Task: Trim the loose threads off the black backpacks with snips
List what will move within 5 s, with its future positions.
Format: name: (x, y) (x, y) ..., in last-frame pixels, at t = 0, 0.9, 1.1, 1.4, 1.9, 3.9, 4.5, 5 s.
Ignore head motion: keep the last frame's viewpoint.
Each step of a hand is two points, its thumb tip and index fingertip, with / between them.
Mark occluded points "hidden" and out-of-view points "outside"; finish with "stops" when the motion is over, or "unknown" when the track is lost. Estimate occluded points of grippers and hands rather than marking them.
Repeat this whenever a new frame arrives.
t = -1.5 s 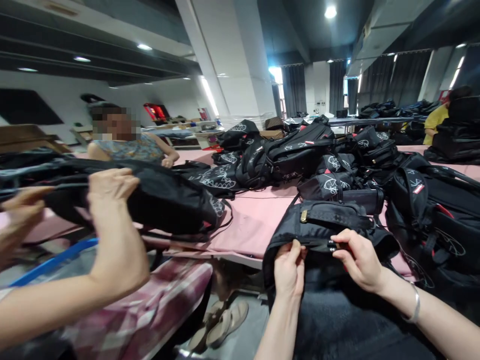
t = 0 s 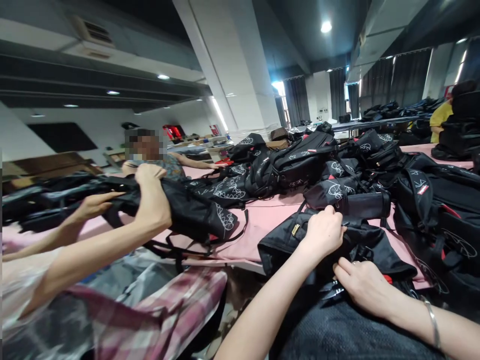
black backpack with white scribble print: (341, 290) (337, 291) (330, 296) (332, 300) (334, 304) (343, 272) (336, 274) (332, 264)
thread snips with red ribbon: (336, 286) (344, 289) (336, 289) (337, 303) (337, 314) hidden (393, 252) (371, 265)
left hand: (342, 223)/(339, 223) (308, 253)/(318, 254) (303, 266)/(310, 267) (302, 268)/(308, 271) (325, 259)/(324, 261) (341, 236)/(345, 233) (381, 263)/(377, 252) (354, 208)/(352, 208)
right hand: (348, 273)/(340, 277) (354, 269)/(335, 246) (348, 269)/(335, 263) (341, 275)/(339, 278) (338, 285)/(337, 290) unknown

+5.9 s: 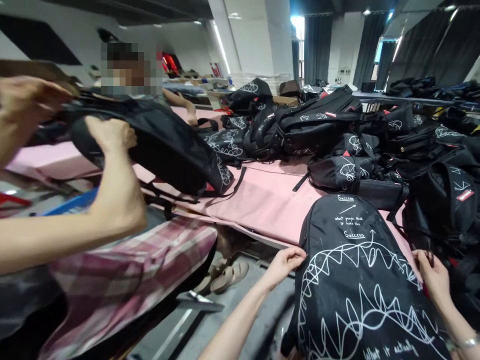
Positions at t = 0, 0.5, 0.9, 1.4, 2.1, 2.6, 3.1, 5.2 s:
black backpack with white scribble print: (360, 290) (356, 291) (354, 291) (345, 284) (346, 289) (346, 290) (350, 292) (398, 282)
thread snips with red ribbon: (430, 259) (337, 309) (330, 315) (346, 268) (330, 251) (333, 248) (325, 251) (340, 354)
left hand: (305, 260)/(305, 258) (310, 260)/(314, 261) (311, 224)/(312, 220) (316, 250)/(319, 250) (309, 246)/(312, 250) stops
right hand: (415, 251)/(412, 253) (320, 321)/(304, 323) (323, 317)/(308, 320) (342, 271)/(340, 259) (326, 254)/(332, 252) (328, 250)/(335, 249) (324, 251)/(329, 250) (355, 330)/(338, 303)

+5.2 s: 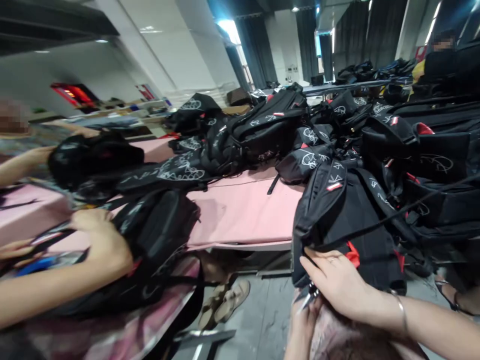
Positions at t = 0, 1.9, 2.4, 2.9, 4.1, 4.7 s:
black backpack with white scribble print: (347, 230) (336, 235) (336, 237) (337, 238) (339, 237) (322, 232)
thread snips with red ribbon: (311, 295) (355, 284) (355, 290) (341, 303) (398, 257) (381, 264)
right hand: (321, 275)/(306, 262) (356, 291)/(345, 272) (355, 297)/(348, 285) (344, 302)/(334, 298) (394, 262)/(393, 257) (370, 254)/(370, 266)

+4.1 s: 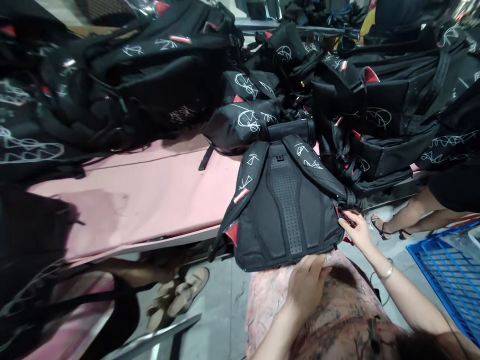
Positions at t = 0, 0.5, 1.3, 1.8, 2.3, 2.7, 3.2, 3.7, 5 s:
black backpack with white scribble print: (287, 208) (266, 206) (272, 210) (293, 224) (291, 229) (288, 233) (282, 226) (279, 227) (267, 224)
thread snips with red ribbon: (343, 215) (329, 225) (323, 227) (357, 212) (334, 228) (267, 203) (277, 204) (271, 207) (246, 188)
left hand: (324, 269)/(327, 261) (310, 264)/(299, 261) (302, 267)/(302, 274) (231, 330)/(229, 357) (230, 222)/(235, 219) (256, 226)/(260, 218) (247, 226)/(254, 217) (247, 226)/(254, 213) (218, 235)/(230, 222)
right hand: (340, 221)/(340, 216) (318, 219)/(319, 229) (313, 226)/(320, 224) (341, 217)/(350, 216) (329, 232)/(326, 224) (254, 206)/(262, 203) (275, 199)/(279, 199) (268, 210)/(273, 211) (245, 194)/(252, 189)

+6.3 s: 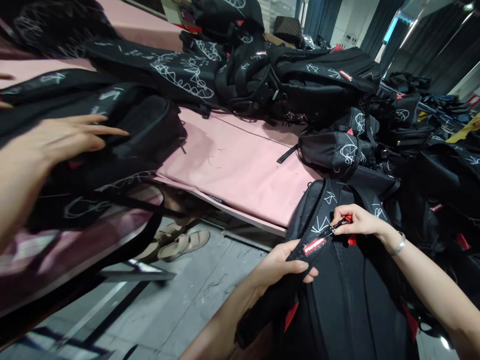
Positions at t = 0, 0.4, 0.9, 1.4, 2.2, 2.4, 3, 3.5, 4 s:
black backpack with white scribble print: (347, 275) (347, 277) (349, 281) (348, 283) (354, 289) (353, 285) (351, 282) (351, 282) (351, 288)
thread snips with red ribbon: (337, 224) (334, 230) (331, 238) (341, 221) (337, 231) (340, 227) (338, 228) (336, 230) (328, 239)
left hand: (311, 267)/(315, 253) (315, 269)/(317, 253) (319, 270)/(320, 254) (313, 251)/(311, 228) (286, 238)/(289, 237) (311, 269)/(312, 237) (305, 267)/(315, 239) (304, 267)/(315, 238) (308, 271)/(317, 238)
right hand: (336, 235)/(337, 229) (329, 243)/(331, 235) (325, 249)/(328, 241) (342, 220)/(341, 225) (335, 230)/(339, 237) (342, 231)/(342, 226) (340, 230)/(336, 225) (335, 233)/(333, 230) (328, 242)/(324, 237)

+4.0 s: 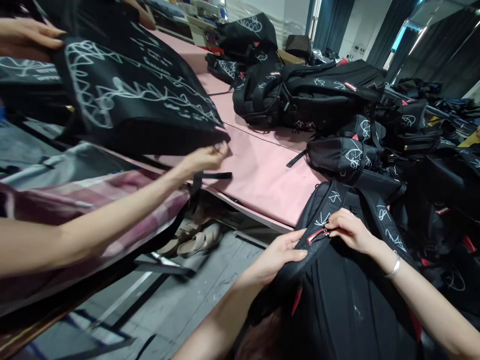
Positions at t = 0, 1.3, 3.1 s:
black backpack with white scribble print: (351, 278) (350, 275) (335, 263)
thread snips with red ribbon: (330, 233) (353, 259) (443, 349)
left hand: (311, 258)/(320, 231) (307, 244)/(308, 249) (335, 342)/(358, 321)
right hand: (330, 236)/(327, 232) (351, 264)/(347, 252) (432, 345)/(429, 346)

